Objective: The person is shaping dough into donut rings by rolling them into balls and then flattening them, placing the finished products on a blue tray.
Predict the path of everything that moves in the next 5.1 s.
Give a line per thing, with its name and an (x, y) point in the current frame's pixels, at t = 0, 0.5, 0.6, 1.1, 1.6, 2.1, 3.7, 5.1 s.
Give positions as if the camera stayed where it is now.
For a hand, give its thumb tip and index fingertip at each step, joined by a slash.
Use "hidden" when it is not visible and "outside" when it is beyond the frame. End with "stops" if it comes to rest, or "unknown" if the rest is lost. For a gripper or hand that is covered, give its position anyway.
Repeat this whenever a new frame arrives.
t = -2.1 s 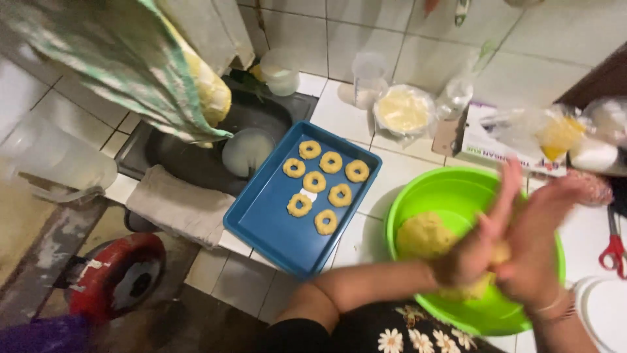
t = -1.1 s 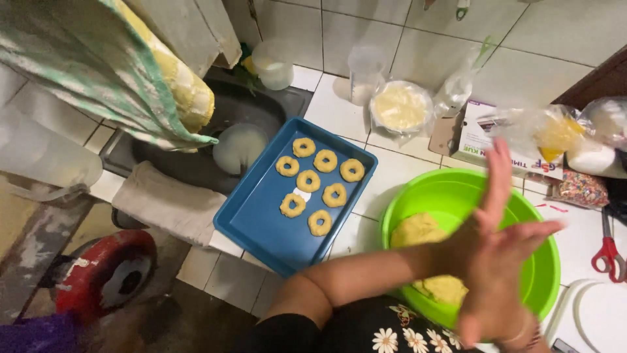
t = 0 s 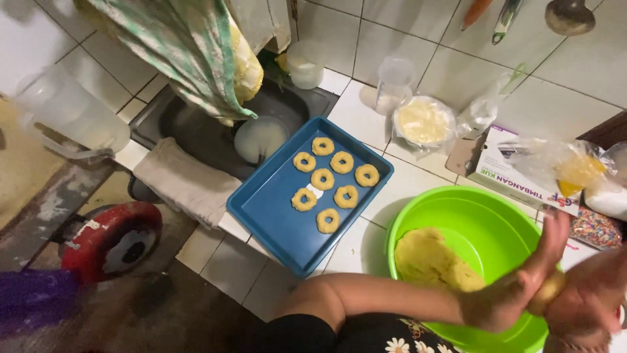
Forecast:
small dough piece shaped into a ring: (547, 291) (510, 306) (547, 297) (523, 286) (493, 287) (492, 277) (524, 276) (490, 249)
left hand: (520, 276)/(547, 220) (495, 264)/(520, 190) (527, 292)/(539, 209) (512, 275)/(515, 187) (483, 240)/(493, 181) (475, 227)/(491, 186) (490, 267)/(510, 199) (447, 205)/(468, 184)

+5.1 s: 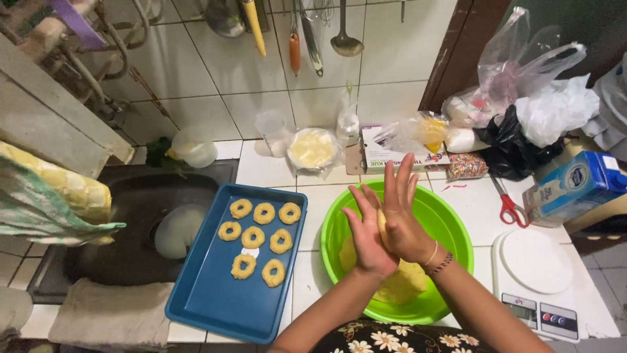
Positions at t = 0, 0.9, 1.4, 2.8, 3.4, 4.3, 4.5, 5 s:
small dough piece shaped into a ring: (383, 227) (384, 262) (392, 243) (393, 243) (399, 241) (397, 239) (398, 250) (403, 246)
left hand: (341, 210)/(352, 185) (355, 219)/(363, 203) (390, 249)/(385, 242) (389, 248)/(392, 245) (395, 249)/(392, 240) (393, 252)/(386, 235) (401, 266)/(388, 222) (405, 261)/(397, 227)
right hand: (395, 226)/(390, 160) (387, 268)/(394, 247) (393, 254)/(400, 226) (395, 255)/(397, 226) (406, 241)/(409, 218) (406, 246)/(418, 215) (401, 259)/(401, 223) (400, 255)/(410, 216)

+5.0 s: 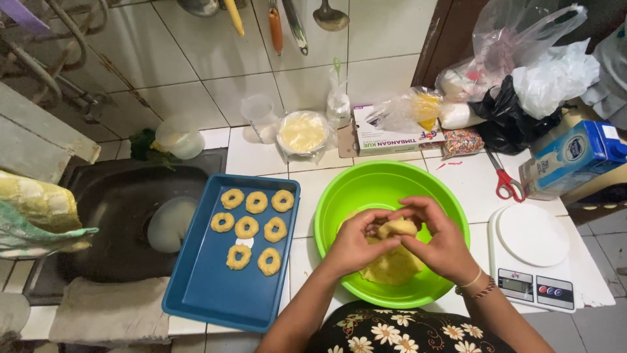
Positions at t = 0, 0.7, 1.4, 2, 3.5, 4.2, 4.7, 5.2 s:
small dough piece shaped into a ring: (398, 229) (403, 219) (397, 221) (405, 226) (397, 218) (383, 218) (387, 223) (214, 236)
left hand: (400, 244)/(392, 210) (404, 226)/(402, 213) (391, 221)/(393, 209) (404, 234)/(400, 206) (397, 223)/(393, 208) (387, 216)/(383, 202) (387, 226)/(386, 205) (219, 231)/(215, 223)
right hand: (395, 238)/(404, 198) (408, 222)/(414, 209) (398, 230)/(402, 207) (406, 225)/(409, 199) (398, 230)/(401, 201) (389, 233)/(392, 204) (392, 227)/(393, 210) (456, 233)/(450, 212)

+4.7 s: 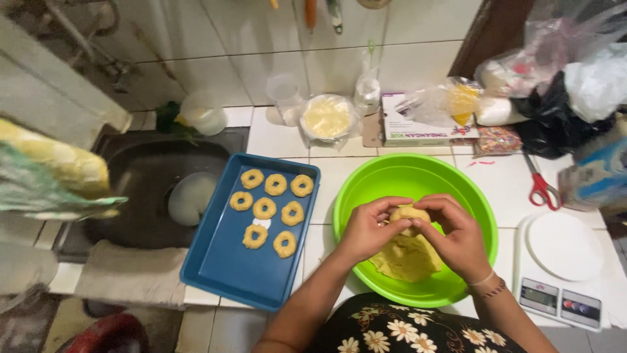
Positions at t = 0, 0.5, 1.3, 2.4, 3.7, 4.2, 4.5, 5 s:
small dough piece shaped into a ring: (409, 218) (232, 215) (233, 228) stops
left hand: (410, 222)/(410, 199) (237, 210)/(234, 202) (230, 223)/(224, 222) (229, 240)/(233, 228) (239, 231)/(232, 232) (236, 228)/(232, 229) (258, 211)/(255, 203) (397, 234)/(391, 214)
right hand: (414, 223)/(417, 206) (480, 234)/(475, 212) (465, 243)/(462, 226) (464, 243)/(462, 228) (462, 244)/(458, 227) (462, 246)/(459, 230) (463, 209)/(464, 189) (376, 235)/(357, 213)

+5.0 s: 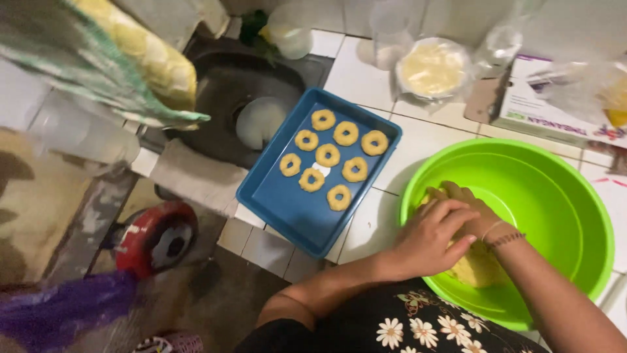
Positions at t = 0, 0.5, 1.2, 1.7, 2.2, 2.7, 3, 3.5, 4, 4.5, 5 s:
large yellow dough lump: (468, 253) (463, 255) (483, 261) (477, 256) (469, 257) (460, 240) stops
small yellow dough chunk: hidden hidden (538, 248) (548, 244) (513, 243) outside outside outside outside outside outside
left hand: (477, 238)/(479, 215) (461, 227)/(459, 194) (485, 244)/(495, 241) (450, 235)/(466, 234) (449, 234)/(469, 229) (470, 248)/(486, 204) (474, 242)/(481, 209) (474, 239)/(481, 212) (475, 239)/(481, 214) (476, 243)/(484, 217) (469, 228)/(479, 200)
right hand: (440, 222)/(427, 192) (461, 265)/(454, 261) (555, 264)/(545, 252) (539, 280)/(538, 233) (508, 257)/(501, 231) outside outside outside outside outside outside

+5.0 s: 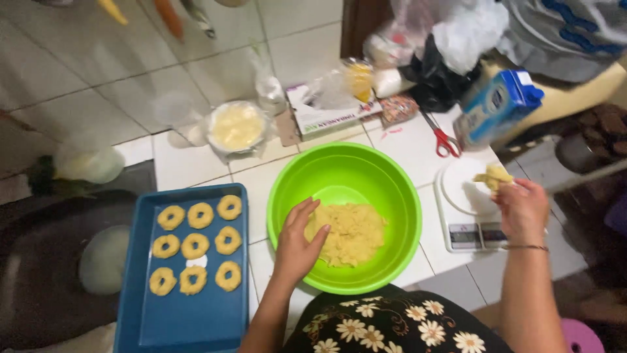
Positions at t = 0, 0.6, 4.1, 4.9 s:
small yellow dough chunk: (495, 177) (357, 257) (349, 231) hidden
left hand: (326, 226)/(318, 201) (349, 215)/(362, 213) (335, 224)/(323, 163) (256, 202)/(280, 135)
right hand: (499, 188)/(513, 181) (368, 257)/(354, 243) (357, 245)/(341, 146) (319, 308)/(277, 220)

